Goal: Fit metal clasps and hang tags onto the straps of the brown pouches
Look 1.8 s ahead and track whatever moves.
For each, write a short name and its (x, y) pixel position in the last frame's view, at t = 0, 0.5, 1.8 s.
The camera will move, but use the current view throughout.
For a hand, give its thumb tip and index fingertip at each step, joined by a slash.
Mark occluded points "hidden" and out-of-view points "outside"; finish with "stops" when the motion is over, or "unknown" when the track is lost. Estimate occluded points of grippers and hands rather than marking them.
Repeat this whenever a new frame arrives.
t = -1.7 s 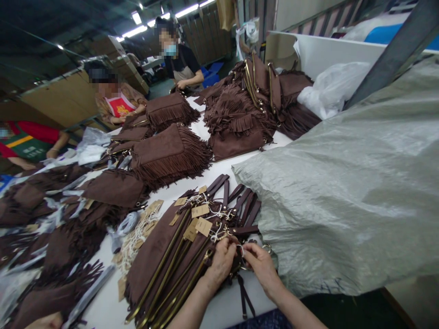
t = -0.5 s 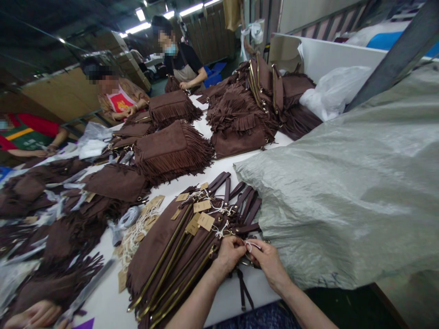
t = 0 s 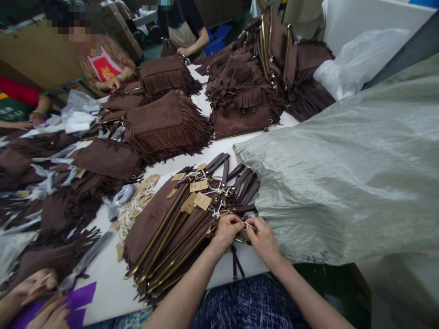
right hand: (247, 225)/(244, 227) (250, 238)/(242, 226) (247, 238)/(247, 242)

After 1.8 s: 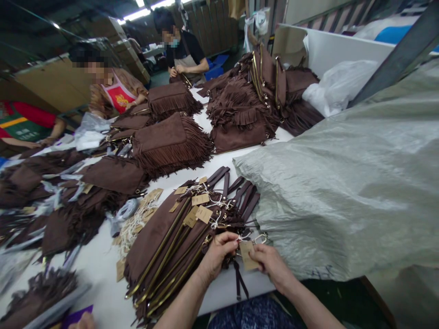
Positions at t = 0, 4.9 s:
kraft hang tag with white string: (250, 256) (239, 208)
left hand: (240, 244)/(241, 242) (243, 280)/(239, 251)
right hand: (249, 253)/(250, 257) (280, 262)/(273, 262)

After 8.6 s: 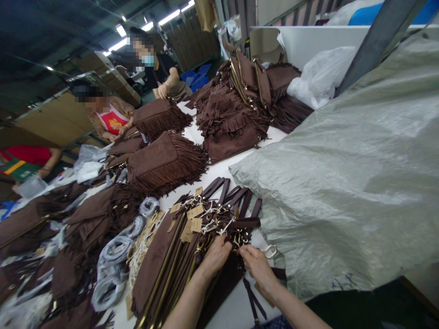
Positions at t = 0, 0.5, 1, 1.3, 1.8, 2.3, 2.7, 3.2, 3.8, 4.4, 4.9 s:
kraft hang tag with white string: hidden hidden hidden (262, 287) (262, 280) (260, 271) (259, 273) (259, 273) (257, 276) stops
left hand: (229, 244)/(235, 239) (230, 245)/(236, 241) (235, 239)/(237, 241) (235, 237)/(238, 239) (239, 238)/(241, 239) (234, 247)/(235, 237) (239, 244)/(247, 240) (242, 244)/(248, 248) (241, 244)/(247, 247) (241, 247)/(246, 249) (241, 246)/(241, 249)
right hand: (240, 248)/(238, 255) (237, 244)/(236, 252) (239, 245)/(236, 253) (241, 244)/(238, 247) (240, 238)/(239, 242) (253, 241)/(255, 247) (255, 244)/(255, 249) (254, 245)/(254, 250) (246, 251)/(245, 243) (254, 255)/(250, 250) (251, 263)/(253, 264)

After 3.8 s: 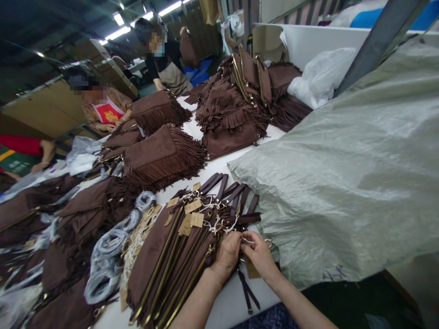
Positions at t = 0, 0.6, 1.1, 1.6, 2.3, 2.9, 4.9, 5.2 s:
kraft hang tag with white string: (252, 269) (253, 268) (251, 267) (244, 260) (236, 252) (231, 250) hidden hidden
left hand: (237, 238)/(243, 241) (238, 241)/(242, 243) (238, 240)/(238, 243) (236, 248)/(236, 252) (238, 267)/(240, 271) (225, 254)/(229, 248) outside outside
right hand: (243, 245)/(241, 237) (250, 249)/(246, 244) (247, 256)/(249, 257) (247, 255)/(250, 255) (240, 251)/(243, 251) (243, 247)/(243, 253) (162, 210)/(164, 212) (167, 207)/(165, 209)

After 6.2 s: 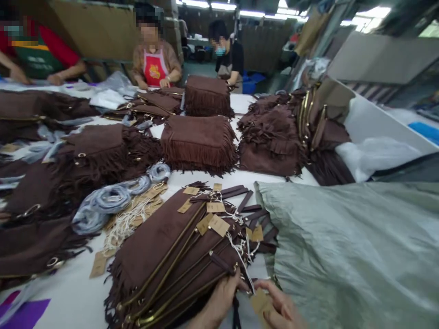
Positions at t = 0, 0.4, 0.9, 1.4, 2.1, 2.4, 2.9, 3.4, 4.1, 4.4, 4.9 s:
kraft hang tag with white string: (261, 304) (252, 327) (255, 323) (257, 319) (257, 322) (258, 323) (256, 323) outside (254, 325) stops
right hand: (263, 310)/(251, 289) outside/(243, 315) (247, 285)/(241, 280) (265, 278)/(258, 285) (255, 281)/(251, 288) (256, 283)/(252, 291) (251, 284)/(248, 293) (251, 271)/(244, 278) (244, 260)/(240, 266) (244, 261)/(239, 265) (241, 262)/(239, 266)

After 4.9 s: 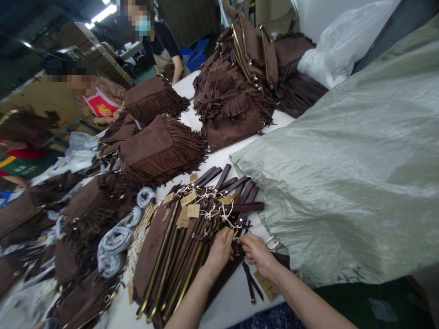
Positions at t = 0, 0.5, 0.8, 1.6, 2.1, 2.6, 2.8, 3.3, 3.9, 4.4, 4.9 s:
kraft hang tag with white string: (268, 286) (267, 281) (266, 281) (262, 280) hidden hidden hidden hidden hidden hidden (257, 277)
left hand: (235, 229)/(233, 239) (235, 230)/(234, 240) (230, 244)/(236, 237) (228, 255)/(235, 257) (231, 261)/(237, 266) (235, 250)/(240, 260) (236, 250)/(239, 259) (234, 251)/(238, 258) (236, 252)/(240, 256) (236, 255)/(240, 258) (236, 255)/(239, 259)
right hand: (240, 239)/(240, 243) (236, 239)/(235, 246) (235, 238)/(230, 241) (245, 244)/(243, 246) (239, 251)/(239, 255) (240, 256)/(241, 262) (241, 255)/(242, 262) (239, 245)/(242, 252) (239, 247)/(239, 249) (239, 247)/(242, 250) (240, 249)/(244, 252)

